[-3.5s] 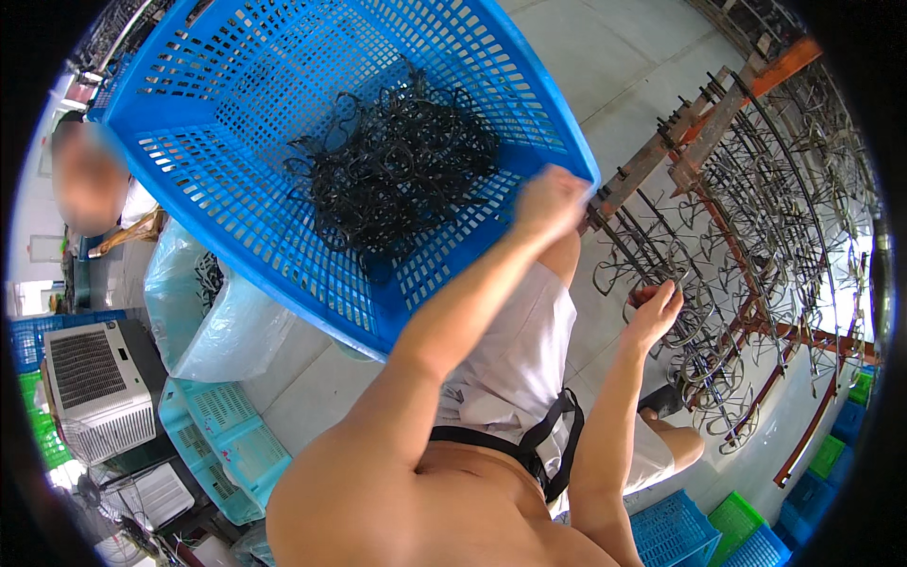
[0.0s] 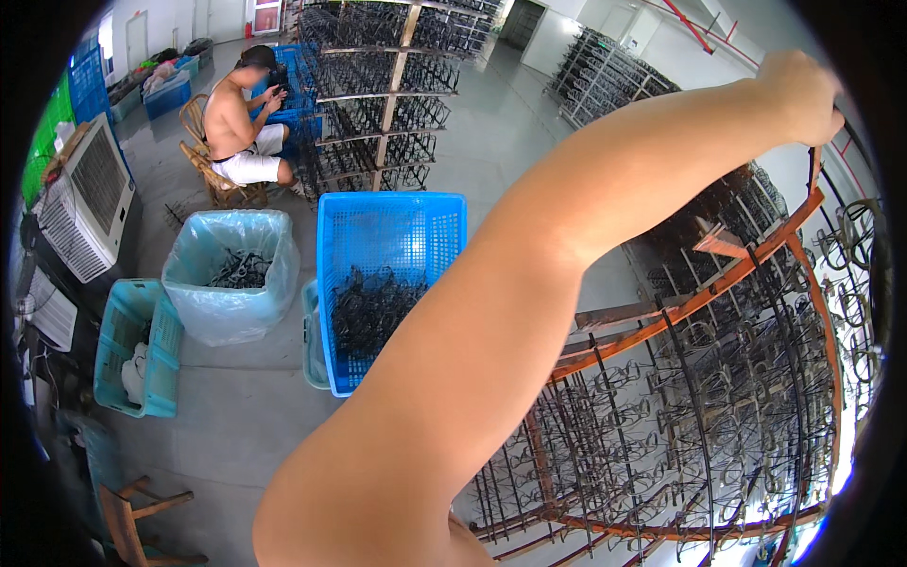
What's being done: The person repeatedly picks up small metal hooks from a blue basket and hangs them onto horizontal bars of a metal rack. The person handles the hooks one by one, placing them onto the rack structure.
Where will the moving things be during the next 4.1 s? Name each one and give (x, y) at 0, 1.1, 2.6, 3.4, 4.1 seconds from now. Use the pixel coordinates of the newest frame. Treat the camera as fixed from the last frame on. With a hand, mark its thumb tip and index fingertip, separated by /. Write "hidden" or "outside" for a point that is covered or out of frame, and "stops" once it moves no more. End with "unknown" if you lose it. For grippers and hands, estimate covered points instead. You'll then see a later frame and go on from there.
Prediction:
black pronged rod: hidden hidden (470, 473) (460, 489) (456, 484)
left hand: (825, 113)/(820, 101) (418, 462)/(418, 468) (458, 394)/(452, 397) (442, 400)/(438, 402) (445, 399)/(439, 400)
right hand: outside/(737, 566) (422, 467)/(423, 466) (479, 524)/(471, 521) (468, 531)/(462, 529) (455, 530)/(448, 528)

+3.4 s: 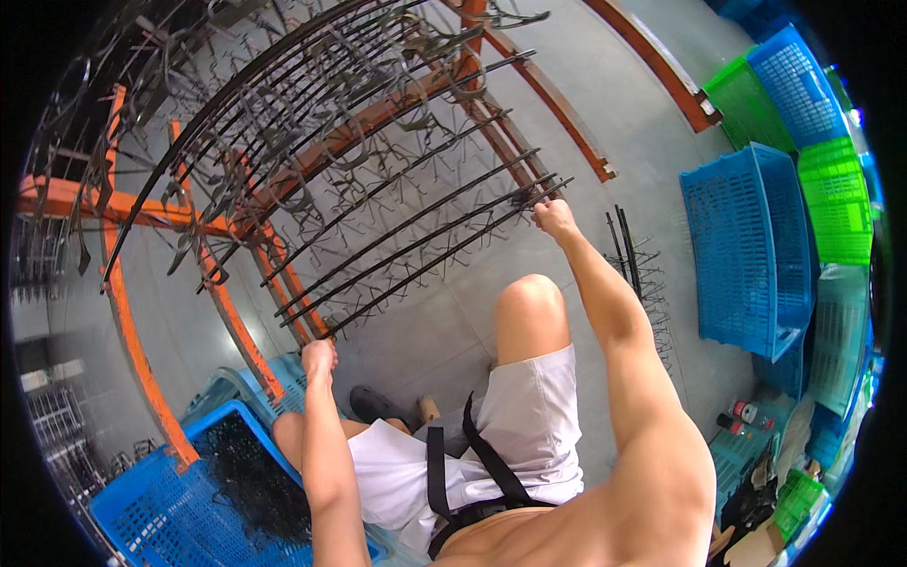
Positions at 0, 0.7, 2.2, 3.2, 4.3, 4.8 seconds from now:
black pronged rod: (442, 257) (432, 268) (433, 315) (409, 251) (397, 222) (395, 233)
left hand: (310, 351)/(316, 356) (300, 359)/(309, 364) (326, 393)/(334, 398) (265, 415)/(281, 416) (274, 352)/(289, 348) (276, 363)/(294, 364)
right hand: (517, 208)/(518, 219) (522, 233)/(523, 246) (527, 264)/(531, 275) (566, 177)/(560, 189) (519, 355)/(521, 339) (401, 395)/(401, 381)

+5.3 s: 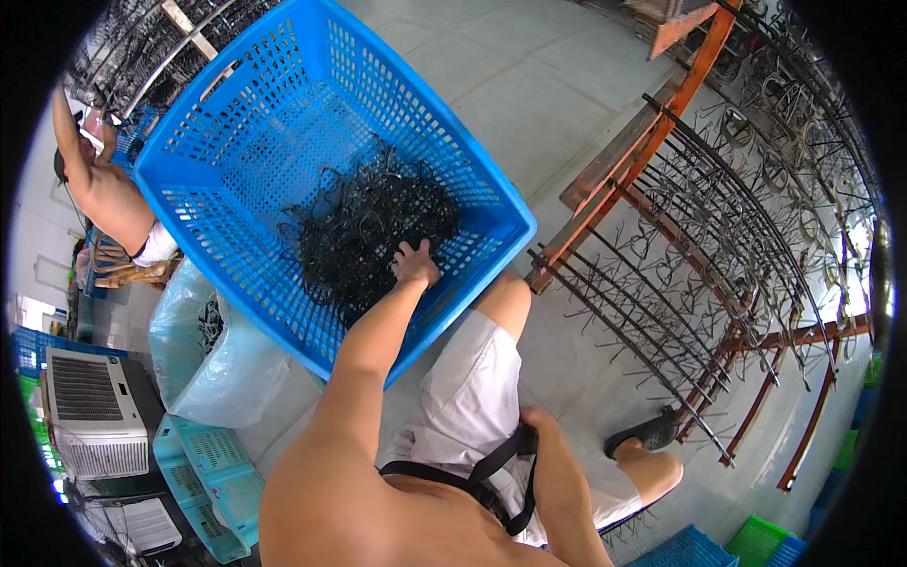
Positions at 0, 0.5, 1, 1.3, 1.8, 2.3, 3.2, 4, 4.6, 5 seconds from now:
bunch of dark eyeglass frames: hidden (420, 247) (431, 223) (450, 241) (460, 273) (510, 340) (595, 420) (593, 421) (607, 430) (636, 437)
dark eyeglass frame: hidden hidden hidden hidden (485, 283) (670, 446) (731, 446) stops
left hand: (432, 266)/(423, 243) (435, 265)/(434, 249) (420, 205)/(419, 220) (422, 217)/(429, 233) (454, 289)/(464, 275) (494, 320)/(506, 320) (594, 401)/(585, 414) (592, 408)/(582, 421) (605, 421)/(598, 433) (635, 427)/(632, 434)
right hand: (509, 407)/(510, 412) (531, 393)/(533, 396) (559, 357)/(565, 356) (509, 282)/(535, 257) (507, 257)/(490, 262) (696, 432)/(679, 430) (731, 455)/(732, 448) (729, 440)/(731, 432) (730, 442)/(728, 434) (713, 455)/(726, 460)

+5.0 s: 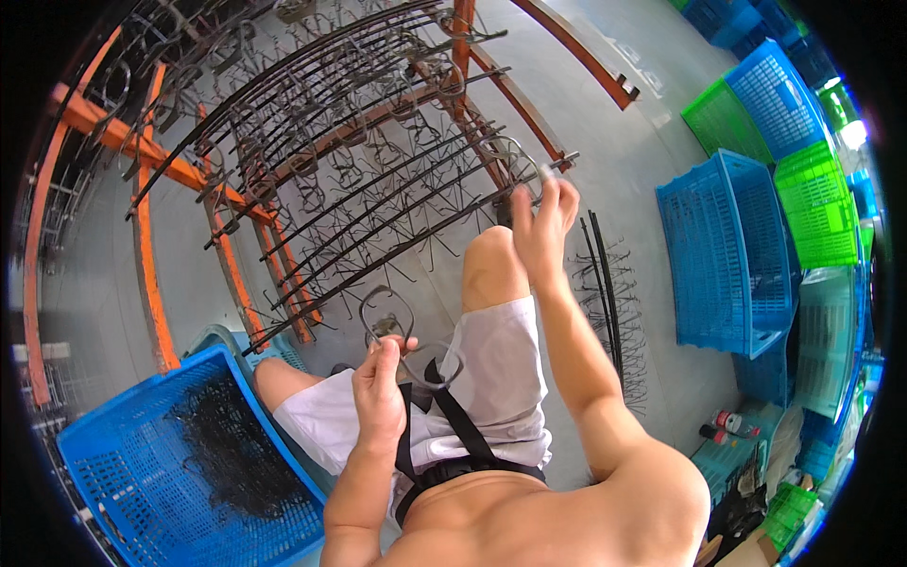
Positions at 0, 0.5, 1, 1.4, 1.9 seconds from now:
bunch of dark eyeglass frames: (408, 340) (391, 337) (389, 364) (395, 356) (425, 380)
dark eyeglass frame: hidden (386, 316) (480, 186) (471, 185) (454, 187)
left hand: (387, 346)/(405, 341) (414, 359)/(407, 365) (369, 379)/(342, 344) (374, 389)/(359, 349) (398, 401)/(410, 372)
right hand: (516, 204)/(535, 182) (427, 374)/(404, 335) (491, 178)/(485, 177) (483, 177)/(473, 177) (461, 189)/(457, 182)

